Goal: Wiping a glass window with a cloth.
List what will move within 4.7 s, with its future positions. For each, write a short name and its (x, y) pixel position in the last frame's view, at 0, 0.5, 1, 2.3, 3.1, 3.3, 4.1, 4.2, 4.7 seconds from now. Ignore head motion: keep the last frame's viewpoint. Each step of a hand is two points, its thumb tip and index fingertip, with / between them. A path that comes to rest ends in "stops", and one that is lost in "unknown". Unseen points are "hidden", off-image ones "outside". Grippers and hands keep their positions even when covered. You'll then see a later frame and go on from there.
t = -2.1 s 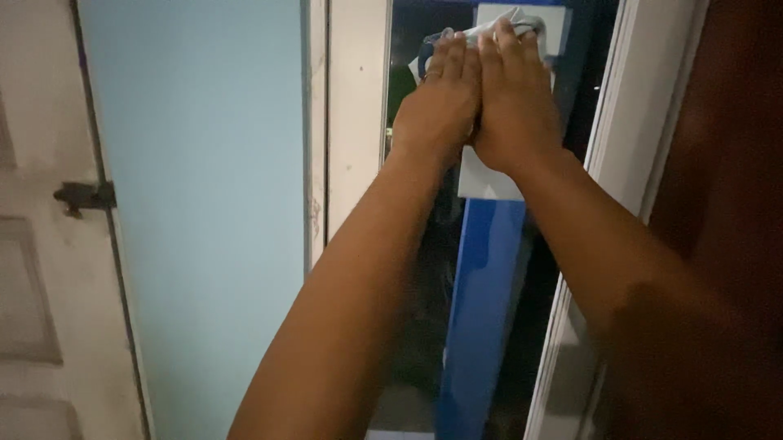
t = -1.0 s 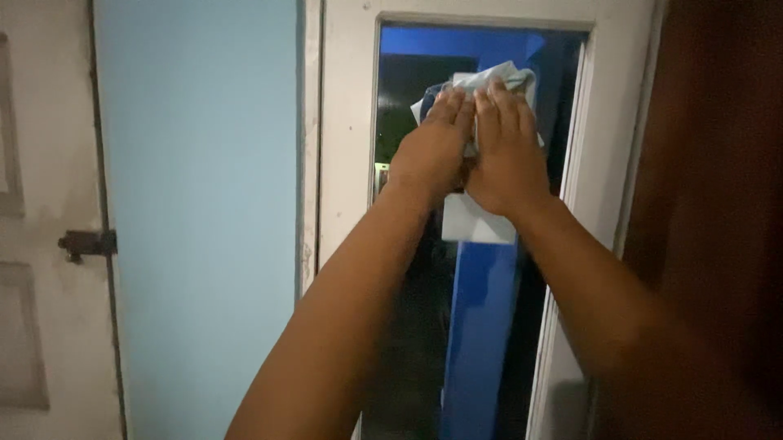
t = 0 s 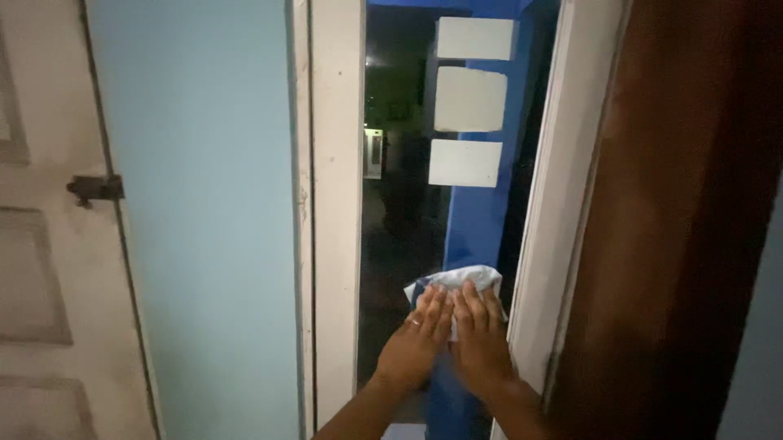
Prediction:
pale blue-white cloth: (458, 299) (486, 153) (486, 222) (469, 242) (459, 187) (457, 184) (436, 277) (432, 228) (410, 186)
left hand: (437, 332)/(447, 295) (470, 183)/(478, 142) (463, 258)/(477, 214) (440, 268)/(456, 231) (436, 215)/(451, 178) (432, 209)/(448, 171) (416, 310)/(429, 271) (409, 261)/(423, 221) (387, 226)/(398, 186)
right hand: (448, 326)/(457, 290) (490, 194)/(490, 139) (475, 264)/(489, 215) (459, 275)/(467, 234) (457, 230)/(462, 175) (453, 219)/(458, 165) (422, 304)/(438, 263) (414, 262)/(434, 212) (388, 226)/(405, 172)

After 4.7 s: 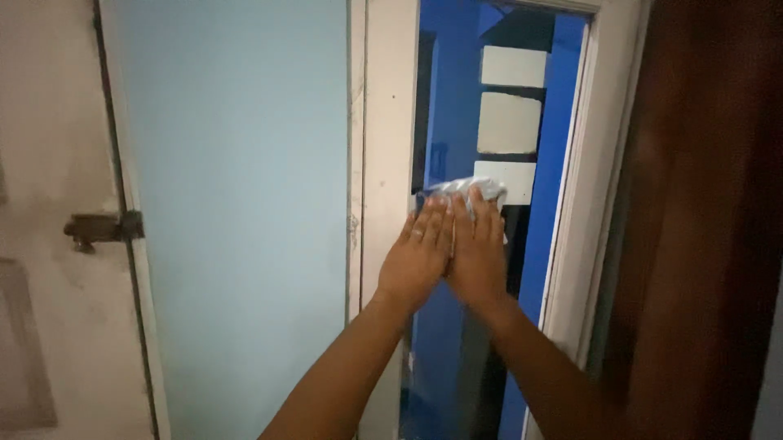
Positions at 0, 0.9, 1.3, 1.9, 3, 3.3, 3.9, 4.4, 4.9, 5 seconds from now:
pale blue-white cloth: (460, 210) (470, 106) (469, 184) (476, 85) (481, 153) (485, 88) (490, 103) (498, 51) (521, 101) (532, 75)
left hand: (435, 250)/(446, 210) (448, 137)/(450, 99) (449, 216)/(447, 182) (451, 117)/(453, 77) (464, 184)/(467, 149) (466, 122)/(471, 82) (479, 150)/(475, 96) (470, 89)/(483, 37) (496, 134)/(505, 103) (504, 114)/(518, 76)
right hand: (437, 250)/(460, 197) (455, 153)/(468, 92) (441, 234)/(466, 172) (446, 139)/(468, 69) (475, 191)/(487, 140) (468, 137)/(489, 73) (475, 163)/(489, 93) (475, 111)/(501, 35) (521, 153)/(525, 88) (531, 124)/(537, 62)

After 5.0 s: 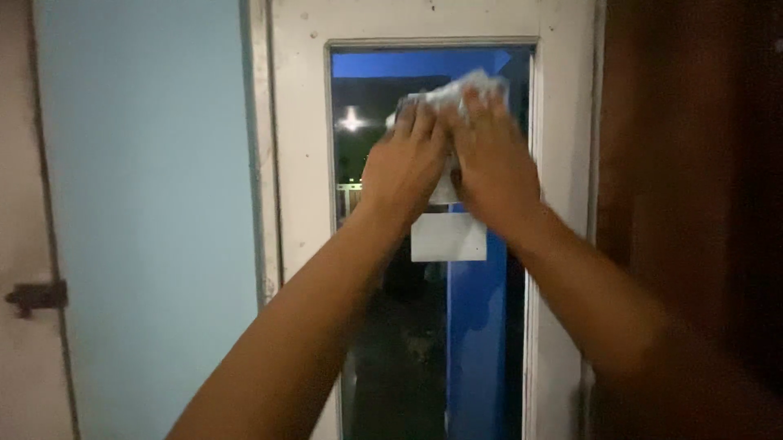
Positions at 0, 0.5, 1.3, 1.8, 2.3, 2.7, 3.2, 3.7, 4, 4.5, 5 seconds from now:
pale blue-white cloth: (450, 116) (491, 98) (473, 75) (483, 100) (478, 167) (473, 249) (466, 132) (466, 126) (467, 183) (467, 297) (454, 167)
left hand: (428, 160)/(438, 118) (476, 131)/(478, 93) (459, 115)/(459, 59) (455, 142)/(460, 90) (456, 206)/(465, 160) (459, 291)/(460, 244) (454, 167)/(453, 123) (444, 165)/(453, 113) (446, 221)/(456, 173) (448, 325)/(454, 285) (432, 201)/(436, 155)
right hand: (463, 169)/(448, 102) (470, 170)/(491, 86) (461, 139)/(473, 52) (454, 165)/(479, 88) (470, 223)/(481, 153) (468, 286)/(476, 238) (458, 173)/(472, 112) (453, 179)/(468, 108) (457, 235)/(464, 169) (453, 325)/(465, 278) (440, 218)/(450, 150)

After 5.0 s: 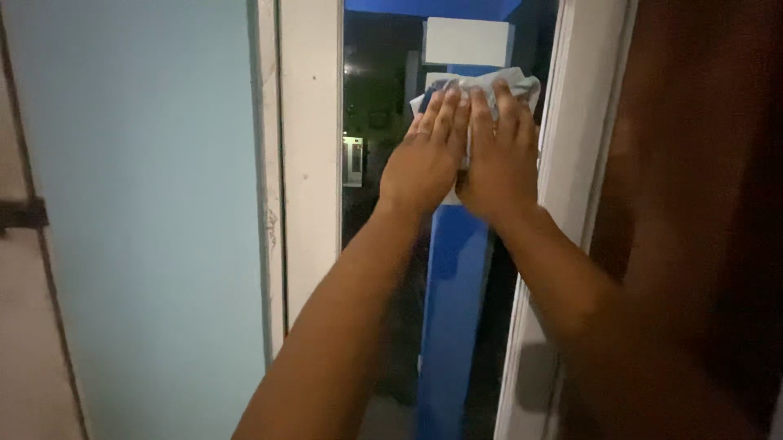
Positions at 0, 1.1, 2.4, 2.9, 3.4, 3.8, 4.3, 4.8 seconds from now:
pale blue-white cloth: (477, 111) (457, 311) (402, 208) (390, 266) (387, 280) (393, 205) (392, 235) (385, 312)
left hand: (450, 146)/(460, 96) (430, 340)/(441, 306) (377, 245)/(385, 192) (357, 298)/(366, 254) (364, 313)/(366, 271) (376, 232)/(372, 194) (369, 263)/(370, 225) (364, 336)/(368, 304)
right hand: (457, 164)/(477, 92) (447, 346)/(455, 302) (394, 261)/(397, 193) (382, 304)/(376, 258) (387, 319)/(381, 269) (381, 238)/(382, 199) (378, 272)/(383, 232) (376, 344)/(375, 310)

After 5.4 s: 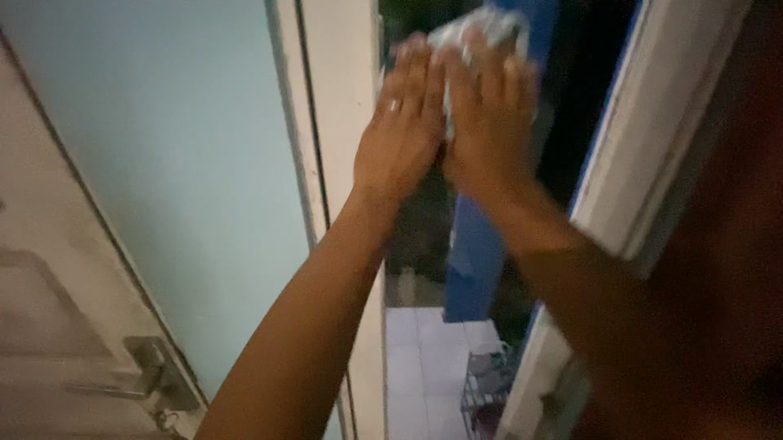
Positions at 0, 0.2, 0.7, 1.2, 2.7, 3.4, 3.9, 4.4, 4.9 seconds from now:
pale blue-white cloth: (461, 64) outside (460, 87) (466, 170) (540, 197) (522, 266) (545, 182) (531, 260) (518, 315)
left hand: (426, 110)/(434, 54) (428, 49)/outside (428, 137)/(435, 74) (436, 204)/(447, 158) (506, 219)/(525, 177) (498, 273)/(510, 251) (507, 202)/(528, 166) (500, 268)/(520, 243) (490, 318)/(506, 297)
right hand: (457, 123)/(452, 53) (444, 55)/outside (446, 145)/(453, 72) (474, 212)/(463, 155) (512, 238)/(544, 188) (510, 293)/(524, 254) (528, 220)/(543, 178) (521, 290)/(529, 261) (507, 342)/(515, 318)

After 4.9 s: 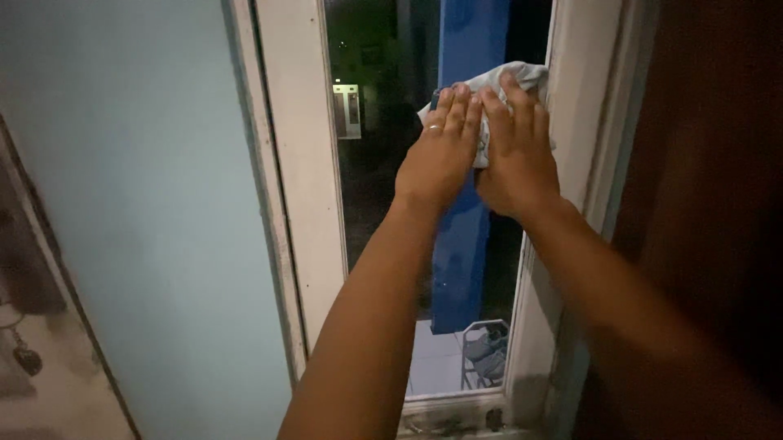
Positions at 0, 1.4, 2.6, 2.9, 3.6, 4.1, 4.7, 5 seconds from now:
pale blue-white cloth: (489, 110) (472, 137) (416, 129) (403, 90) (402, 144) (401, 182) (399, 231) (397, 277)
left hand: (459, 138)/(473, 92) (445, 163)/(454, 115) (395, 150)/(396, 103) (380, 106)/(380, 65) (376, 166)/(375, 125) (376, 206)/(376, 165) (378, 255)/(377, 221) (373, 299)/(375, 266)
right hand: (482, 167)/(485, 90) (462, 182)/(470, 118) (395, 189)/(403, 109) (381, 152)/(390, 64) (370, 192)/(387, 125) (377, 227)/(385, 170) (377, 271)/(384, 226) (375, 310)/(386, 271)

